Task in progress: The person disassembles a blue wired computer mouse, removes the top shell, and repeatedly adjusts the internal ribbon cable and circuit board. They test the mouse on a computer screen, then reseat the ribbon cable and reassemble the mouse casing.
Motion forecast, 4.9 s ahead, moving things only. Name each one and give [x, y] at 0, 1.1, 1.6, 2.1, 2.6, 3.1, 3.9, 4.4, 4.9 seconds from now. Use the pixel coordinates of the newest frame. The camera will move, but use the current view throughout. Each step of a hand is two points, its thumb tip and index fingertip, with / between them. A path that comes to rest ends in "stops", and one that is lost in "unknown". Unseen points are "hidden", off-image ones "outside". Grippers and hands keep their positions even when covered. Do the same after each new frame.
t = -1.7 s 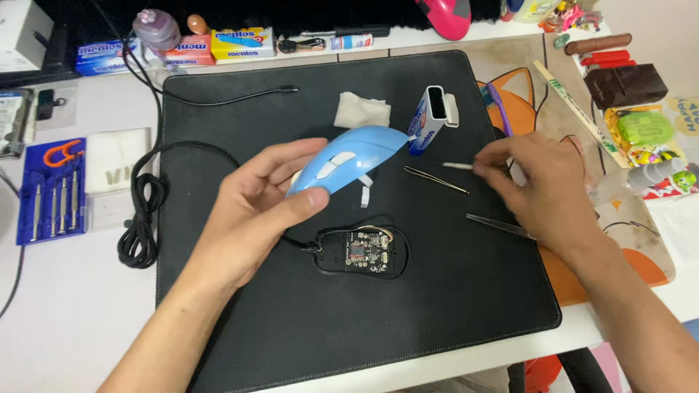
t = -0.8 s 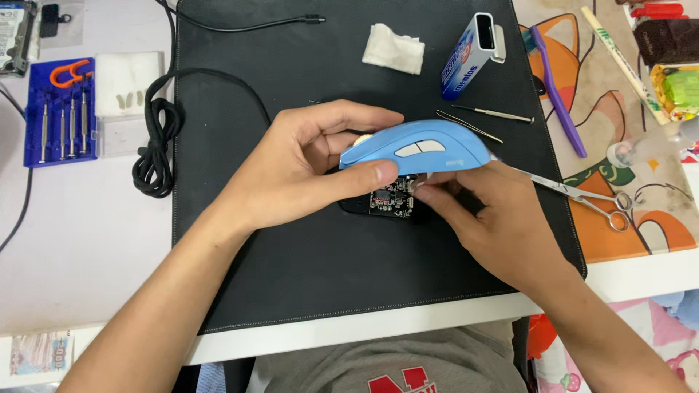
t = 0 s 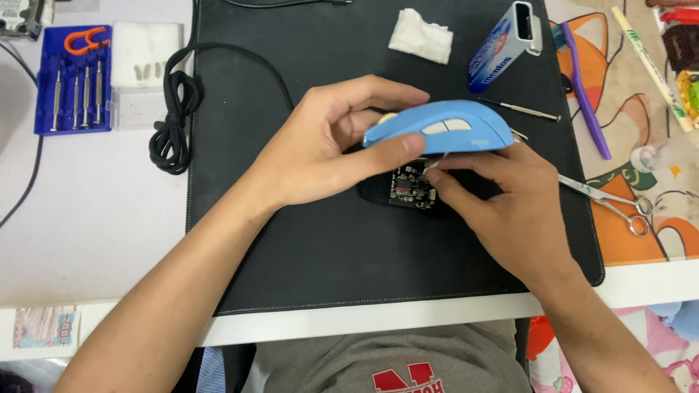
blue mouse top shell: [439, 128] [426, 145] [423, 151] [427, 138] [429, 136] [429, 138] [435, 137] stops
white ribbon cable: [435, 164] hidden [439, 182] [432, 169] stops
left hand: [415, 146]/[429, 100] [404, 174]/[421, 108] [406, 176]/[426, 111] [404, 157]/[419, 100] [404, 157]/[419, 96] [403, 158]/[418, 97] [409, 158]/[422, 95] stops

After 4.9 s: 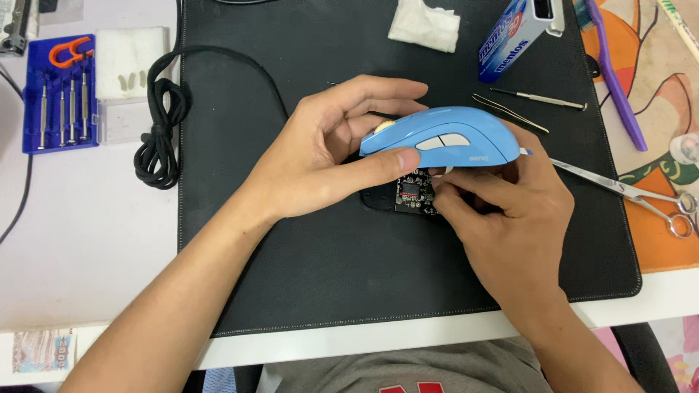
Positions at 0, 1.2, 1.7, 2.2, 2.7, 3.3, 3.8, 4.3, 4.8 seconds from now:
blue mouse top shell: [440, 139] [447, 123] [467, 116] [461, 122] [445, 135] [419, 152] [427, 148] [425, 141] [423, 137]
left hand: [413, 163]/[426, 91] [413, 146]/[424, 81] [423, 149]/[435, 71] [417, 156]/[429, 72] [413, 161]/[426, 89] [392, 154]/[414, 144] [395, 145]/[406, 140] [399, 130]/[414, 130] [404, 131]/[419, 133]
right hand: [444, 174]/[440, 163] [462, 192]/[458, 177] [459, 184]/[460, 175] [450, 181]/[459, 146] [438, 163]/[448, 166] [419, 176]/[419, 179] [425, 176]/[426, 176] [419, 176]/[419, 176] [419, 175]/[427, 180]

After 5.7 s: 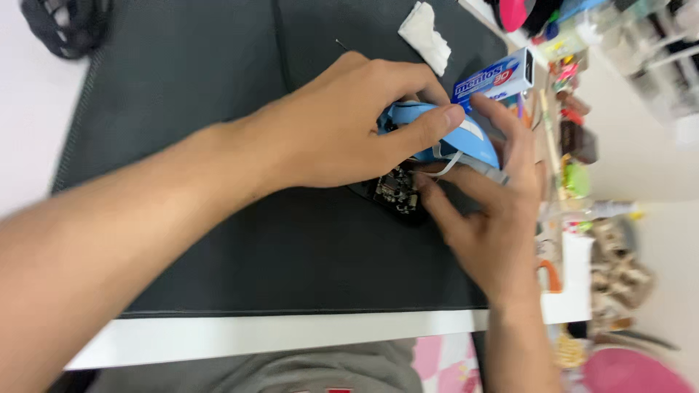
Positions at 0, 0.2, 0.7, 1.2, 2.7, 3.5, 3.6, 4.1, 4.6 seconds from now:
right hand: [425, 171]/[421, 164] [433, 169]/[430, 172] [431, 167]/[437, 165] [434, 168]/[442, 168] [432, 169]/[445, 180] [434, 168]/[438, 172] [438, 168]/[442, 176] stops

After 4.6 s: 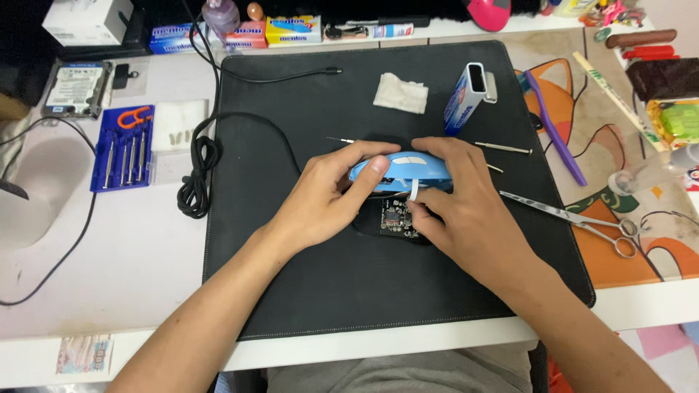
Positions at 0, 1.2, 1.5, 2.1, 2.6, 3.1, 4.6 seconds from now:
blue mouse top shell: [404, 170] [405, 170] [405, 169] [406, 178] [398, 172] [424, 205] [400, 219]
left hand: [384, 163]/[401, 154] [383, 161]/[402, 152] [383, 163]/[401, 150] [396, 162]/[409, 157] [394, 164]/[405, 155] [407, 226]/[417, 144] [254, 76]/[259, 56]
right hand: [407, 200]/[423, 205] [410, 199]/[420, 202] [418, 219]/[428, 195] [415, 176]/[414, 141] [418, 176]/[419, 147] [412, 232]/[411, 174] [389, 248]/[380, 211]

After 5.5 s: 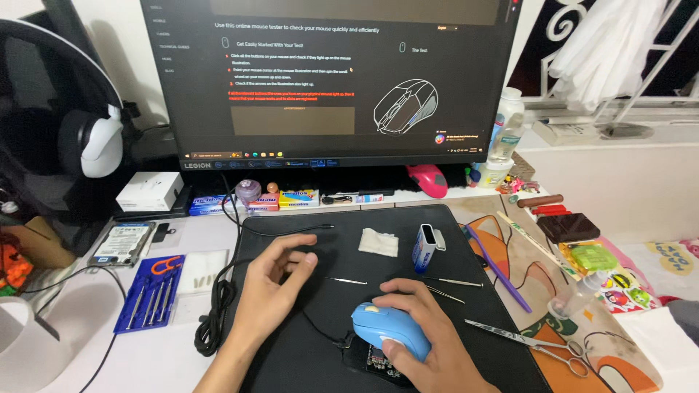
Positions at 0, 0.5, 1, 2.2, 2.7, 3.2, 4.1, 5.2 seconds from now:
left hand: [313, 259]/[316, 241] [352, 307]/[366, 276] [372, 347]/[382, 292] [375, 351]/[382, 285] [374, 351]/[382, 284] [376, 356]/[385, 288] [374, 354]/[382, 288] [373, 356]/[381, 284]
right hand: [384, 343]/[372, 306] [380, 344]/[375, 301] [387, 344]/[389, 290] [398, 358]/[395, 294] [394, 361]/[381, 300] [388, 364]/[367, 315] [388, 359]/[368, 314] [393, 355]/[385, 298]

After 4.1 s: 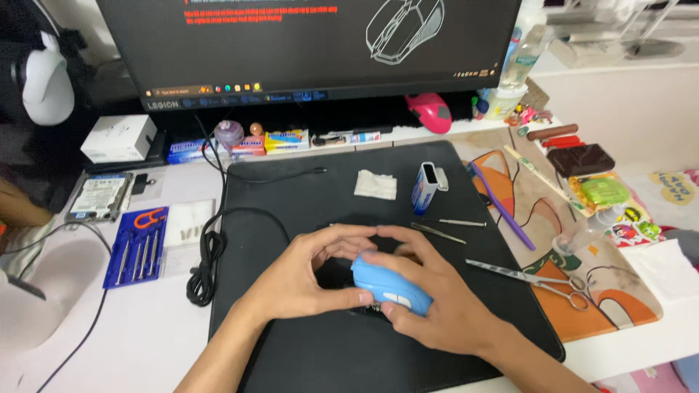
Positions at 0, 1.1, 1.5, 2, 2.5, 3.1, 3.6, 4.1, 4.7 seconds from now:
blue mouse top shell: [391, 284] [391, 282] [392, 285] [392, 285] [392, 285] [392, 287] [392, 287] [393, 288] [394, 267]
left hand: [371, 300]/[378, 232] [370, 302]/[377, 228] [369, 302]/[376, 228] [368, 301]/[375, 227] [370, 305]/[379, 229] [368, 310]/[377, 232] [367, 308]/[376, 230] [367, 306]/[375, 232] [372, 276]/[374, 238]
right hand: [385, 303]/[364, 260] [390, 300]/[381, 243] [387, 309]/[381, 238] [393, 305]/[379, 246] [388, 302]/[370, 244] [386, 304]/[376, 243] [395, 304]/[379, 241] [401, 312]/[386, 235] [403, 279]/[374, 241]

